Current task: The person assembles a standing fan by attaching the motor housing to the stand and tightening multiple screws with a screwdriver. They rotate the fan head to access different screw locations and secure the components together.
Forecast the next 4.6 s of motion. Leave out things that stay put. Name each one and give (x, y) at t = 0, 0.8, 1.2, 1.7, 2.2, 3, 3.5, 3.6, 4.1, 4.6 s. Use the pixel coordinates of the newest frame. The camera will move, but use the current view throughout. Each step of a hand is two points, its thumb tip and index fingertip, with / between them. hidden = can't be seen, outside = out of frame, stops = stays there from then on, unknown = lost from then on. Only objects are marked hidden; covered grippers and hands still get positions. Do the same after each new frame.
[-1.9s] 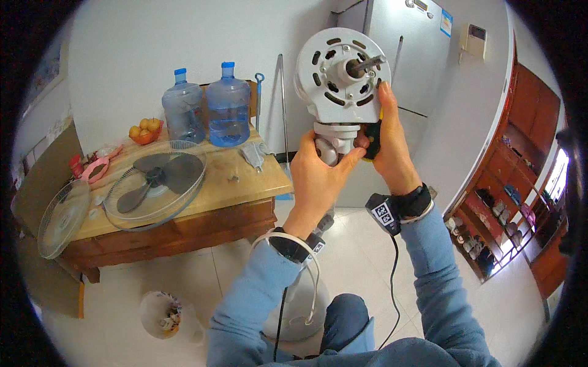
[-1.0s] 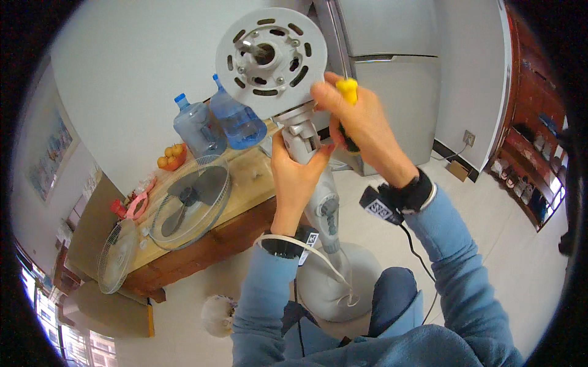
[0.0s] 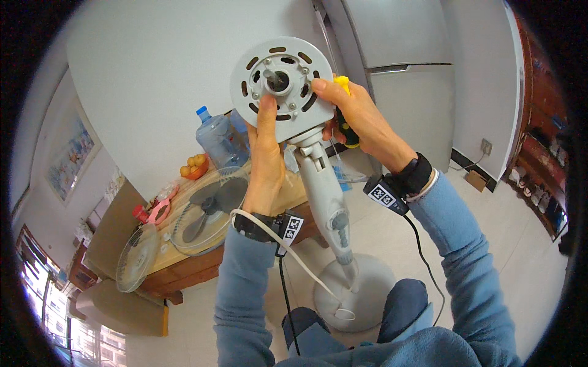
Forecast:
white standing fan: (311, 154) (307, 157) (321, 160) (313, 159) (316, 157) (323, 159) (318, 158) (316, 155) (316, 154) (319, 163)
yellow and green screwdriver: (341, 84) (335, 85) (347, 106) (344, 105) (358, 94) (353, 134) (362, 140) (385, 120) (352, 88) (364, 97)
white power cord: (308, 272) (302, 265) (307, 274) (306, 274) (310, 280) (323, 280) (297, 270) (296, 268) (299, 266) (305, 274)
left hand: (265, 99)/(267, 85) (237, 123)/(268, 94) (260, 119)/(266, 88) (246, 121)/(272, 90) (292, 149)/(316, 136) (322, 165)/(321, 143) (264, 135)/(274, 108) (262, 132)/(271, 100) (288, 121)/(254, 84) (316, 135)/(250, 75)
right hand: (314, 84)/(314, 98) (309, 83)/(310, 90) (333, 76)/(317, 104) (324, 75)/(313, 99) (329, 89)/(326, 91) (317, 150)/(330, 150) (329, 137)/(333, 134) (338, 114)/(338, 110) (325, 85)/(321, 99) (345, 94)/(332, 109)

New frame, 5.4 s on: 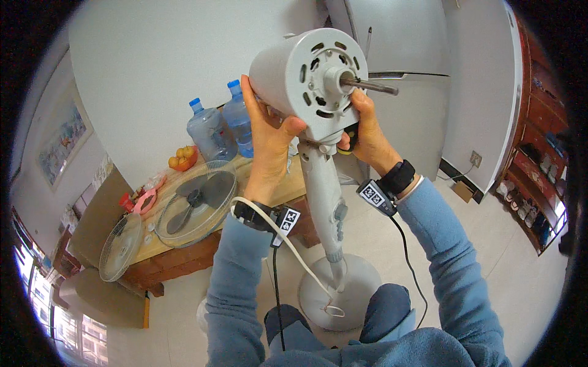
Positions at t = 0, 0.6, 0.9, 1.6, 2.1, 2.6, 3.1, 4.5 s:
white standing fan: (317, 158) (322, 158) (326, 155) (325, 151) (330, 149) (334, 150) (325, 154) (323, 160)
yellow and green screwdriver: (360, 94) (374, 105) (398, 131) (378, 138) (384, 126) (383, 121) (376, 123) (354, 223)
white power cord: (301, 261) (282, 258) (283, 259) (273, 261) (262, 271) (261, 268) (262, 259) (333, 253)
left hand: (303, 122)/(247, 79) (256, 107)/(282, 77) (285, 85)/(306, 66) (294, 83)/(289, 67) (296, 89)/(270, 73) (306, 88)/(264, 77) (267, 86)/(285, 69) (345, 170)/(312, 149)
right hand: (357, 91)/(330, 106) (371, 87)/(347, 99) (357, 123)/(389, 93) (341, 122)/(359, 110) (357, 112)/(362, 108) (364, 108)/(367, 121) (351, 110)/(359, 121) (345, 217)/(343, 228)

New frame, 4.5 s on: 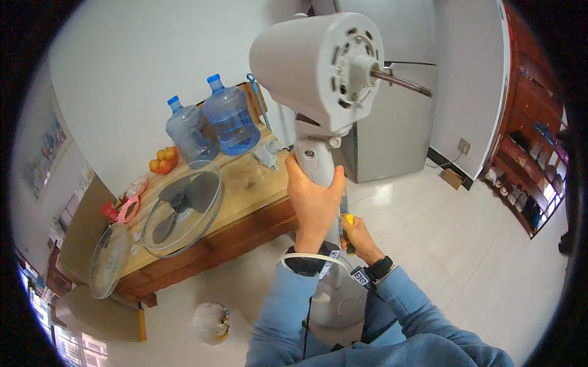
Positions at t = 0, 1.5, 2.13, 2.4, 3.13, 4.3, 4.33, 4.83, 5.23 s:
white standing fan: (313, 156) (187, 182) (178, 199) (180, 198) (186, 200) (200, 191) (199, 190) (181, 202) (180, 201)
yellow and green screwdriver: (348, 220) (271, 247) (265, 271) (281, 259) (245, 215) (250, 203) (251, 209) (160, 147) (158, 141)
white power cord: (335, 262) (271, 274) (236, 300) (266, 304) (250, 313) stops
left hand: (339, 167)/(303, 147) (226, 199)/(204, 187) (199, 235)/(204, 201) (188, 225)/(191, 192) (154, 196)/(168, 181) (163, 190)/(167, 179) (164, 190)/(167, 178) (135, 200)/(151, 174) (137, 198)/(155, 169)
right hand: (339, 214)/(337, 226) (255, 257)/(261, 241) (249, 273)/(259, 262) (268, 261)/(272, 256) (253, 228)/(244, 209) (262, 218)/(259, 189) (263, 223)/(257, 193) (143, 163)/(162, 93) (120, 187)/(157, 126)

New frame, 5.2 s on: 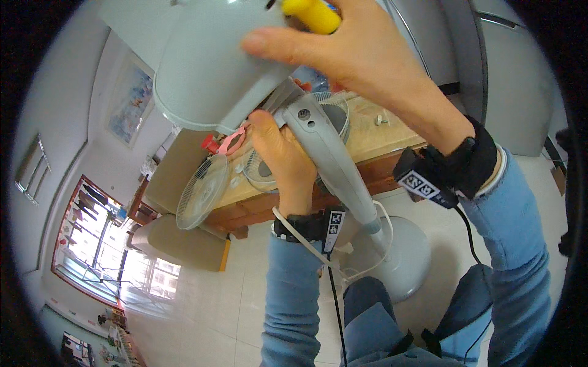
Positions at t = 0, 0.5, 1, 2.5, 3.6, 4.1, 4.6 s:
white standing fan: (311, 125) (314, 123) (315, 123) (333, 116) (289, 133) (265, 140) (261, 147)
yellow and green screwdriver: (308, 11) (294, 20) (407, 28) (402, 108) (545, 169) (536, 215) (439, 191)
white power cord: (356, 274) (356, 274) (356, 274) (356, 274) (478, 240) (458, 241) (423, 264)
left hand: (250, 114)/(279, 82) (247, 113)/(275, 85) (240, 125)/(275, 80) (291, 137)/(305, 125) (351, 233)/(350, 226) (344, 196)/(331, 184) (344, 200)/(329, 186)
right hand: (230, 69)/(295, 6) (209, 54)/outside (360, 36)/(369, 27) (439, 137)/(414, 81) (536, 170)/(533, 174) (529, 217)/(529, 220) (434, 199)/(431, 202)

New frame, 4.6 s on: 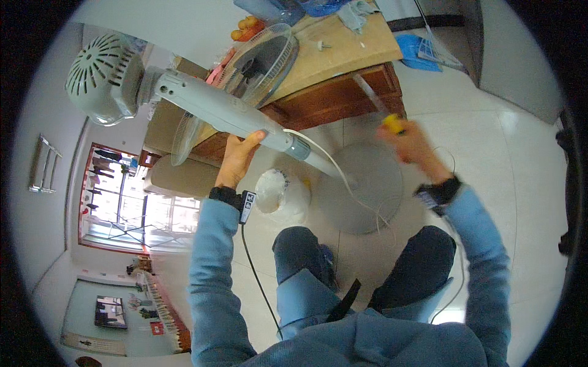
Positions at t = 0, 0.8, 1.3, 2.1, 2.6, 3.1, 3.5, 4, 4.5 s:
white standing fan: (193, 96) (224, 60) (251, 36) (258, 37) (265, 44) (223, 74) (225, 75) (233, 73) (231, 72)
yellow and green screwdriver: (391, 123) (360, 113) (289, 112) (303, 92) (319, 85) (307, 73) (273, 60) (250, 67) (254, 56)
white power cord: (363, 204) (380, 153) (405, 185) stops
left hand: (260, 132)/(257, 119) (228, 134)/(265, 85) (315, 130)/(307, 106) (327, 139)/(311, 115) (330, 160)/(325, 124) (150, 117)/(199, 50) (160, 112)/(209, 54) (165, 112)/(220, 54) (164, 111)/(227, 65)
right hand: (380, 132)/(382, 135) (349, 130)/(356, 131) (267, 121)/(277, 94) (280, 100)/(290, 82) (294, 102)/(306, 84) (303, 98)/(311, 70) (277, 60)/(309, 59) (243, 73)/(290, 58) (241, 64)/(303, 52)

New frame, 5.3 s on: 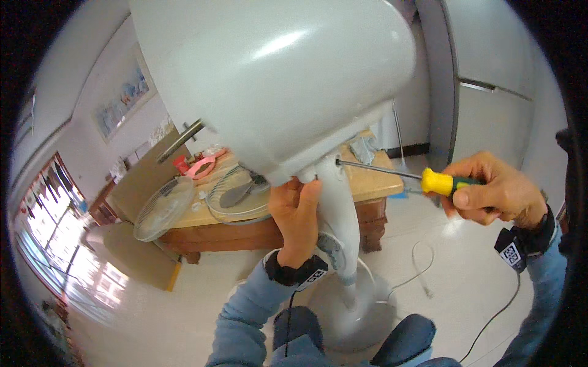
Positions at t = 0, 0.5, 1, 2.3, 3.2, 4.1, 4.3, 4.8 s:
white standing fan: (331, 180) (340, 179) (339, 168) (339, 166) (337, 173) stops
yellow and green screwdriver: (434, 182) (456, 166) (469, 148) (459, 172) (444, 172) (434, 177) (440, 155) (438, 167)
left hand: (315, 183)/(296, 161) (341, 178)/(323, 152) (347, 184)/(328, 151) (347, 178)/(330, 151) (336, 175)/(326, 148) (328, 179)/(318, 151) (325, 174)/(313, 150) (324, 175)/(311, 148)
right hand: (452, 201)/(440, 202) (460, 185)/(461, 163) (476, 160)/(461, 130) (449, 194)/(457, 170) (430, 189)/(434, 173) (419, 193)/(432, 195) (439, 170)/(439, 147) (425, 181)/(431, 173)

